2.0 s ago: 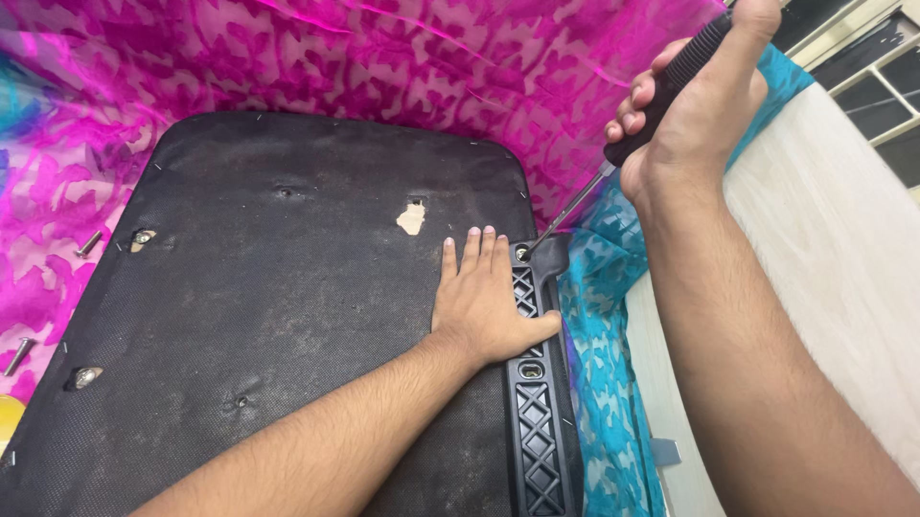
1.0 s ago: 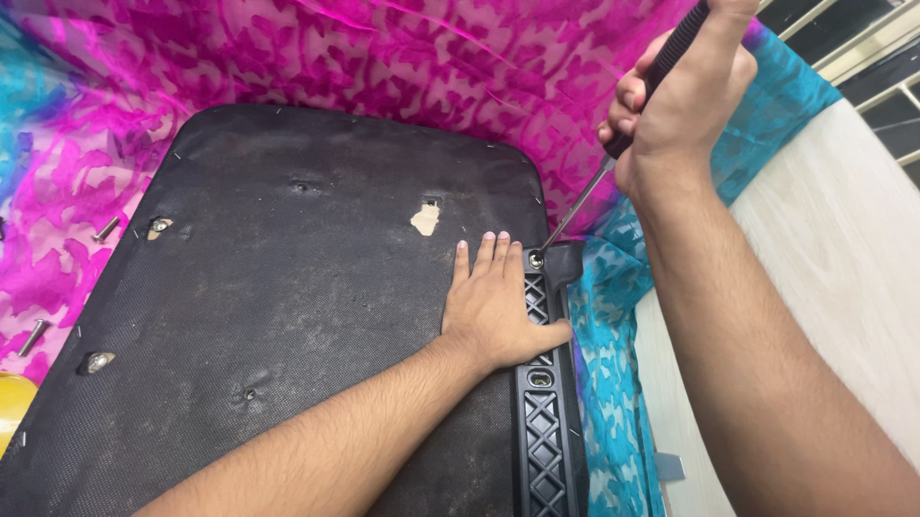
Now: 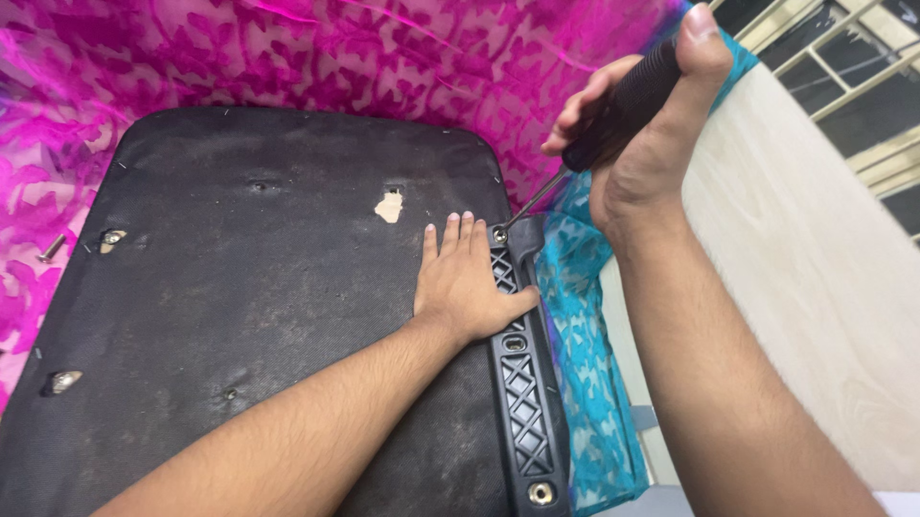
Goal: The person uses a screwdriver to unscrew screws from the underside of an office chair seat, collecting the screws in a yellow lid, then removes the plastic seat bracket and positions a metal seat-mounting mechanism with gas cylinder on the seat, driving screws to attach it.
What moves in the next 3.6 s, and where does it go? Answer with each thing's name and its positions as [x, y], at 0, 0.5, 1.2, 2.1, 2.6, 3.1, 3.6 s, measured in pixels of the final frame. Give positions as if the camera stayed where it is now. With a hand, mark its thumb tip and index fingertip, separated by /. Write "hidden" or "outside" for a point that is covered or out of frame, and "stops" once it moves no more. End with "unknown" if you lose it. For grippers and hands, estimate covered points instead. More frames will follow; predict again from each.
black-handled screwdriver: [604, 126] [638, 145] [611, 110] [613, 110] [613, 112] [598, 90] [596, 87]
right hand: [711, 50]/[603, 100] [772, 85]/[657, 142] [717, 51]/[630, 106] [735, 57]/[637, 104] [733, 59]/[634, 102] [697, 26]/[610, 104] outside/[615, 92]

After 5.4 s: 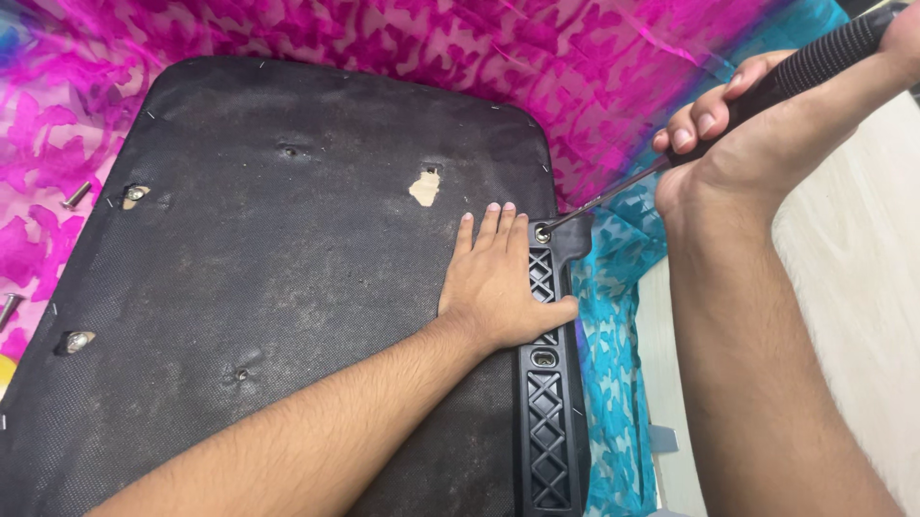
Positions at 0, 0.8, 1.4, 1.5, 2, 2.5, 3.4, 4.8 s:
black-handled screwdriver: [727, 118] [675, 56] [696, 64] [705, 76] [761, 65] [694, 290] [532, 321] [344, 344]
left hand: [569, 302]/[512, 209] [573, 303]/[515, 206] [571, 305]/[512, 209] [571, 306]/[513, 208] [573, 305]/[518, 208] [518, 296]/[501, 286] [445, 383]/[444, 401] [12, 385]/outside
right hand: outside/[756, 128] outside/[684, 69] outside/[711, 46] outside/[716, 59] outside/[770, 46] [774, 213]/[737, 245] [574, 280]/[546, 293] [353, 335]/[370, 317]

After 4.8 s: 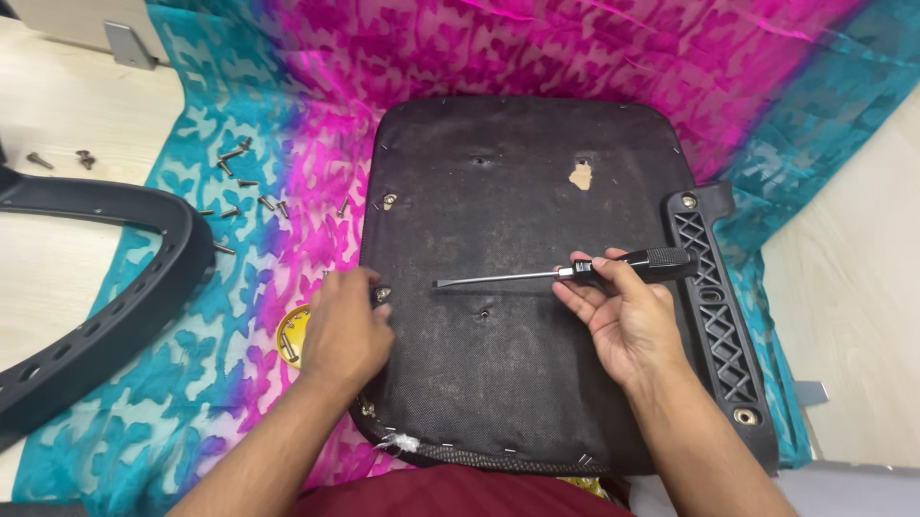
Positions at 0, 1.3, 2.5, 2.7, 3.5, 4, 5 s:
black-handled screwdriver: [592, 270] [495, 231] [527, 239] [581, 230] [467, 256] [466, 259] [466, 265]
left hand: [388, 310]/[372, 280] [374, 315]/[349, 271] [375, 298]/[381, 274] [392, 292]/[380, 269] [383, 270]/[377, 260] [383, 292]/[374, 270] [383, 275]/[366, 278]
right hand: [602, 261]/[608, 251] [494, 214]/[507, 202] [537, 213]/[540, 225] [604, 206]/[602, 217] [437, 246]/[444, 250] [438, 250]/[443, 255] [437, 253]/[444, 259]

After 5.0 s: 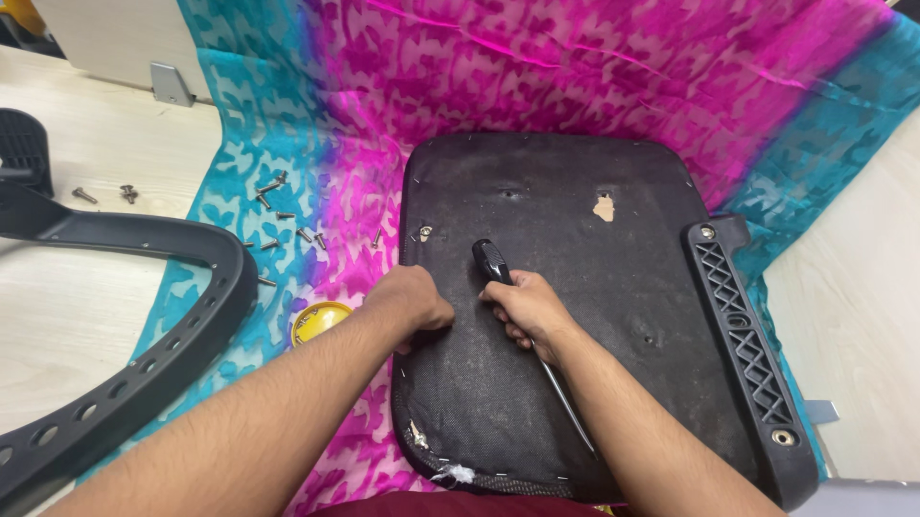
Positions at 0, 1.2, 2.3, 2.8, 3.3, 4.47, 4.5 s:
left hand: [435, 319]/[416, 322] [434, 329]/[416, 325] [432, 333]/[432, 320] [429, 326]/[421, 317] [441, 326]/[409, 337] [423, 345]/[431, 327] [426, 345]/[433, 327]

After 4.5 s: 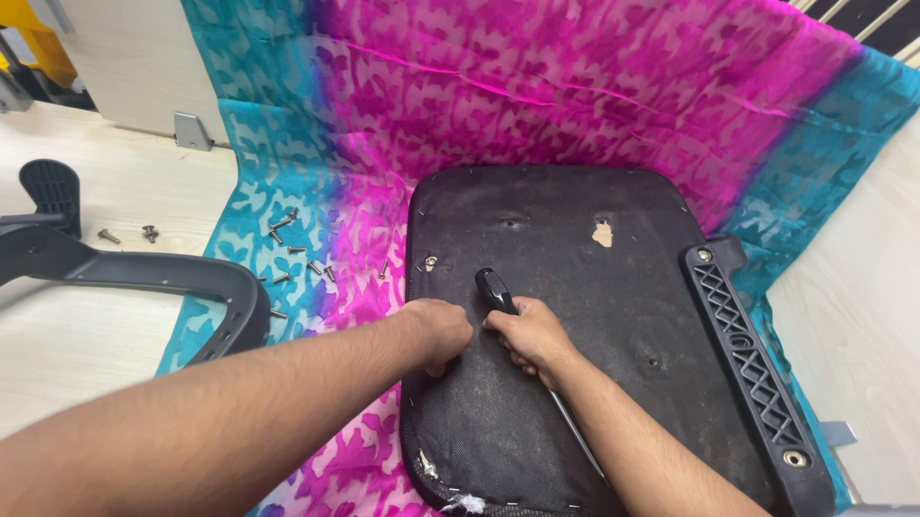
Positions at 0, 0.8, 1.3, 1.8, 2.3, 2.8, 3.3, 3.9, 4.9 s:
left hand: [432, 372]/[438, 354] [421, 370]/[432, 358] [444, 352]/[421, 357] [431, 378]/[432, 360] [418, 365]/[417, 361] [432, 349]/[423, 347] [437, 367]/[427, 358] [433, 342]/[418, 356] [434, 345]/[413, 350]
right hand: [488, 322]/[494, 329] [485, 325]/[491, 331] [486, 324]/[492, 330] [488, 328]/[495, 336] [489, 330]/[494, 334] [482, 325]/[492, 339] [515, 333]/[496, 308] [518, 336]/[499, 312] [518, 336]/[500, 318]

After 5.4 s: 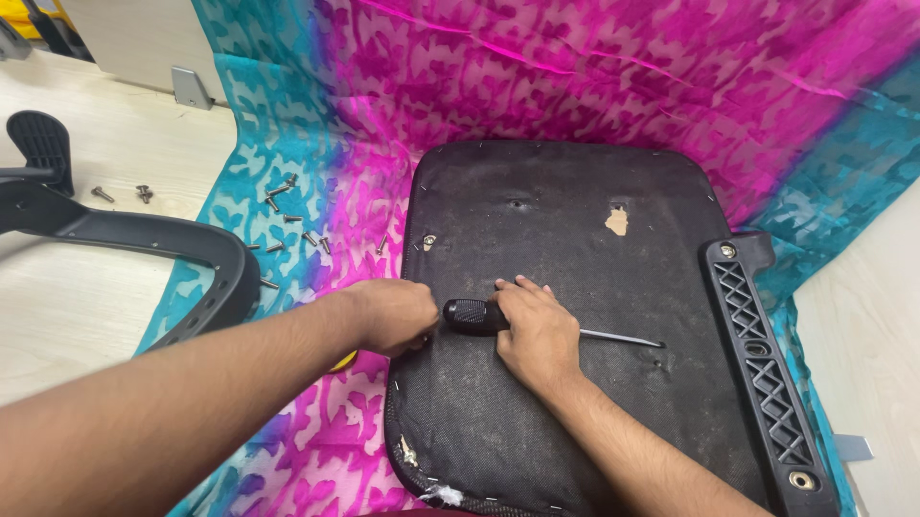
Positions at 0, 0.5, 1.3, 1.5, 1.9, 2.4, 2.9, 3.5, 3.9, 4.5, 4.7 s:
black-handled screwdriver: [525, 323] [526, 325] [527, 319] [527, 317] [530, 308] [533, 171] [535, 165] [561, 159] [509, 244] [559, 190] [548, 157]
left hand: [411, 344]/[407, 337] [426, 338]/[406, 329] [424, 332]/[415, 327] [426, 337]/[417, 330] [403, 300]/[386, 294] [414, 252]/[406, 243] [424, 231]/[423, 225] [441, 234]/[426, 228] [433, 226]/[436, 222] [421, 256]/[424, 235] [423, 262]/[417, 227]
right hand: [513, 315]/[497, 300] [515, 319]/[497, 299] [515, 312]/[500, 298] [516, 310]/[501, 296] [514, 302]/[501, 285] [529, 142]/[513, 162] [526, 152]/[523, 156] [554, 123]/[552, 146] [487, 225]/[500, 246] [549, 164]/[552, 180] [530, 143]/[535, 151]

